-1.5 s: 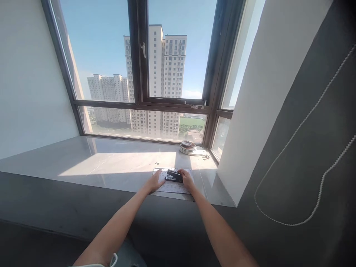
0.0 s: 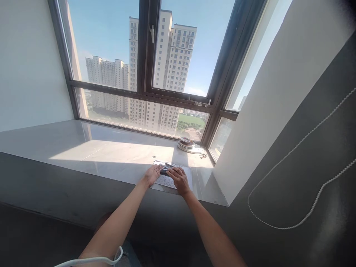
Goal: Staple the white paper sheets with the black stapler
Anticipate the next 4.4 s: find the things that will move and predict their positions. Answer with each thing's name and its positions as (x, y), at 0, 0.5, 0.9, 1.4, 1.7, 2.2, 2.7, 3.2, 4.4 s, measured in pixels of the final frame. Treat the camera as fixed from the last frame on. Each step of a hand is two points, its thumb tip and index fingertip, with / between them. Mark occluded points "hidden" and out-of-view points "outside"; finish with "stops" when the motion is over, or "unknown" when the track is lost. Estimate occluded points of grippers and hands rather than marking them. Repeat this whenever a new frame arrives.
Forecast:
black stapler: (167, 171) (171, 168) (172, 170) (171, 168) (171, 169) (174, 171) stops
left hand: (157, 164)/(162, 165) (160, 167)/(162, 165) (167, 168)/(167, 171) (170, 174)/(169, 179) (170, 173)/(168, 179) (169, 171)/(167, 178) (168, 170)/(166, 177) (163, 167)/(163, 173) (156, 158)/(157, 158)
right hand: (173, 175)/(164, 172) (178, 171)/(174, 166) (175, 174)/(174, 168) (169, 177)/(164, 177) (169, 176)/(167, 178) (193, 163)/(192, 166) (197, 166)/(197, 167) (176, 174)/(178, 175) (176, 173)/(179, 175)

